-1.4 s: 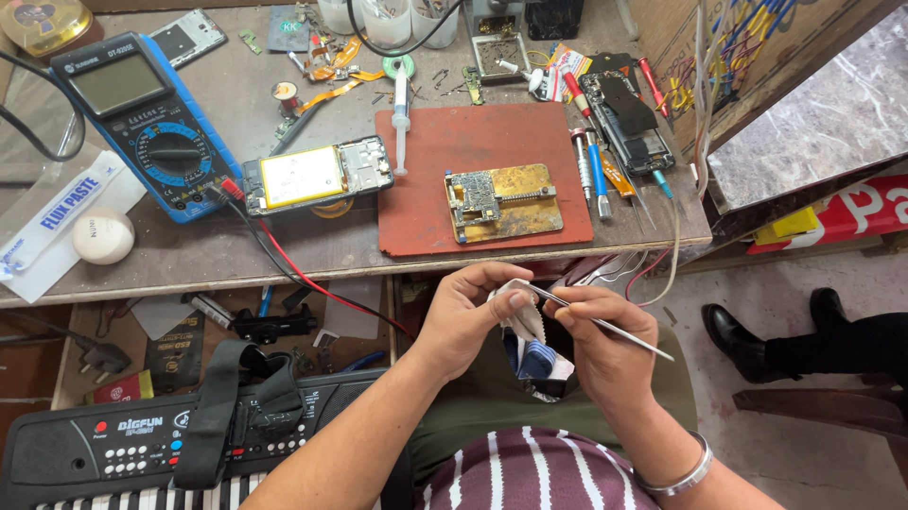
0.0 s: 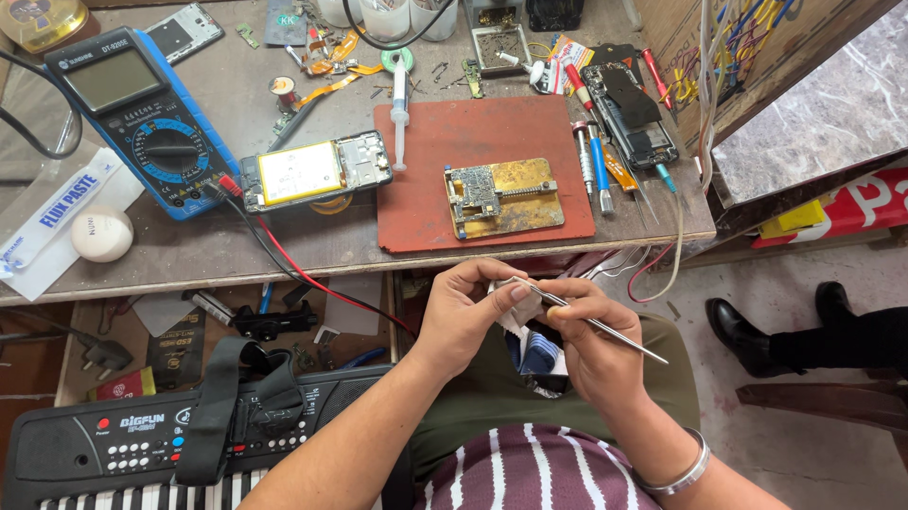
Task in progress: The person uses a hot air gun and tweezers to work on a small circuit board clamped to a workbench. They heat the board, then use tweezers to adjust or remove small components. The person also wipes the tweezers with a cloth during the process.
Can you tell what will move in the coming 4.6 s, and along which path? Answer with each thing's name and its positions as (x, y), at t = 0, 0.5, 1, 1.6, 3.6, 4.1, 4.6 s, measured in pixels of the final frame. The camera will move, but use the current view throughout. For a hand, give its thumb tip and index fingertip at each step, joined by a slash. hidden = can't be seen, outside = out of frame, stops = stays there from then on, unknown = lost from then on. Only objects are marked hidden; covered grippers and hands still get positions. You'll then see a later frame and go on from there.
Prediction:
metal tweezers: (593, 320) (594, 348) (583, 326) (585, 338) (678, 194) (666, 203) (663, 207)
blue and white cloth: (528, 331) (530, 332) (533, 329) (541, 327) (642, 147) (630, 153) (625, 157)
left hand: (518, 289)/(521, 280) (515, 287)/(520, 284) (518, 284)/(526, 257) (520, 313)/(542, 260) unknown
right hand: (561, 318)/(560, 316) (552, 322)/(546, 326) (549, 301)/(542, 295) (545, 315)/(542, 307) (641, 152)/(655, 153) (627, 158)/(644, 163) (626, 175)/(639, 174)

